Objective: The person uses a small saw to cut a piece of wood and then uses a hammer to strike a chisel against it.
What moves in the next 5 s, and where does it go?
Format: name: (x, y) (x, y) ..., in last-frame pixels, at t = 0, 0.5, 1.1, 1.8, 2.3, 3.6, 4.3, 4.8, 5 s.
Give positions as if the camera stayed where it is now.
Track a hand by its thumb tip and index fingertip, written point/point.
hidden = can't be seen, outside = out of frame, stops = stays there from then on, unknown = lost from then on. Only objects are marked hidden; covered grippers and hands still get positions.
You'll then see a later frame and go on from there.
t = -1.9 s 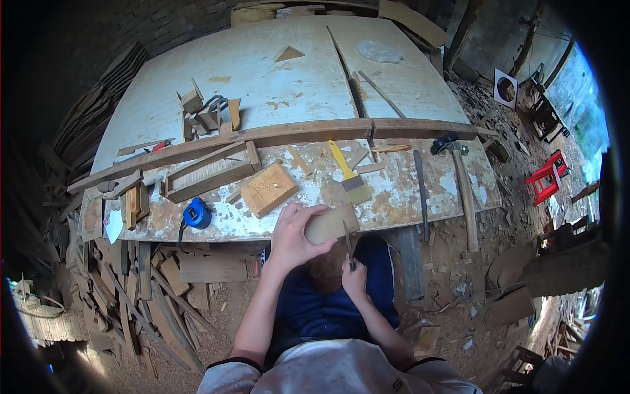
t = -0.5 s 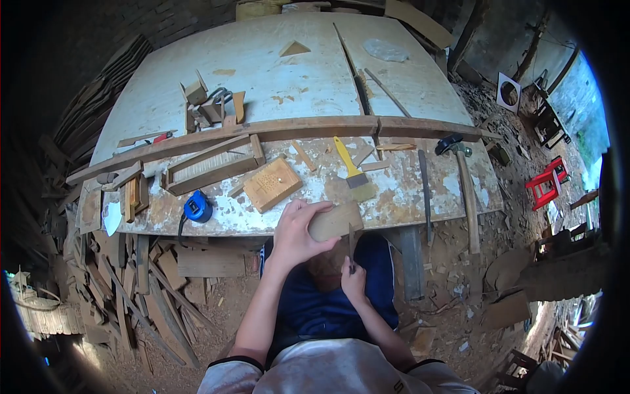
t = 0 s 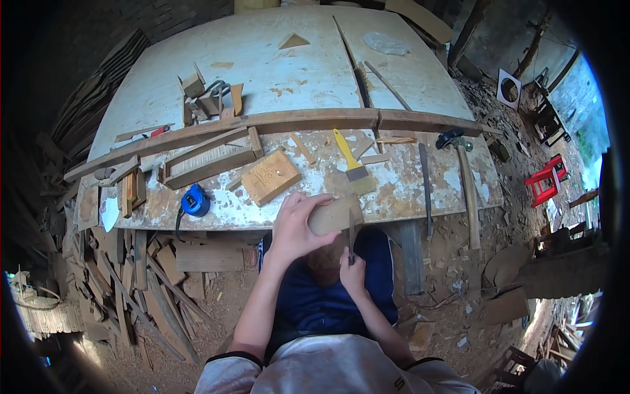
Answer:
right hand: (345, 248)/(343, 262) (343, 249)/(341, 260) (348, 249)/(345, 256) (350, 248)/(346, 250) (347, 249)/(343, 255) (351, 247)/(347, 257) (349, 240)/(345, 246) stops

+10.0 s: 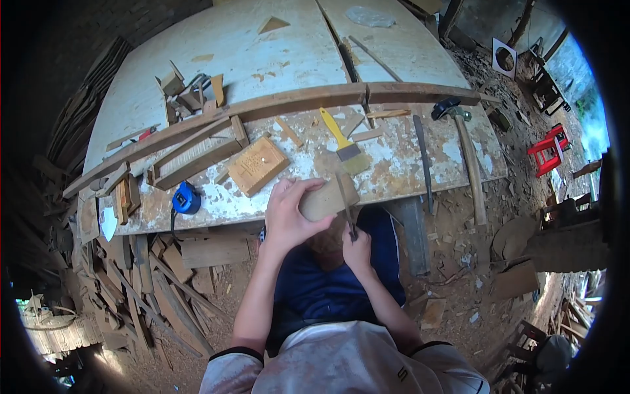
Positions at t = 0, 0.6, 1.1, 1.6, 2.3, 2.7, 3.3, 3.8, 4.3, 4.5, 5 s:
flat brown wooden block: (329, 198) (328, 197) (317, 182) (316, 185) (320, 183) (320, 185) (323, 178) (323, 175) stops
small saw with black handle: (348, 211) (347, 213) (380, 192) (364, 118) stops
claw hammer with wooden handle: (471, 160) (471, 160) (471, 160) (471, 160) (471, 160) (471, 158) (471, 212) (425, 236) (440, 251) (436, 253) (424, 258)
left hand: (328, 217)/(318, 184) (328, 215)/(318, 179) (324, 199)/(300, 165) (292, 188)/(289, 166) (312, 215)/(321, 191) (312, 215)/(319, 191) (307, 213)/(321, 189) (347, 145)/(349, 135) (343, 135)/(341, 134) (345, 138)/(342, 135) (351, 134)/(343, 130)
right hand: (346, 225)/(344, 235) (344, 226)/(343, 236) (360, 230)/(357, 238) (391, 178)/(395, 160) (484, 201)/(494, 194) (469, 194)/(473, 192) (457, 205)/(458, 196) (403, 242)/(407, 230) (415, 258)/(420, 245) (411, 260)/(417, 247) (401, 264)/(406, 253)

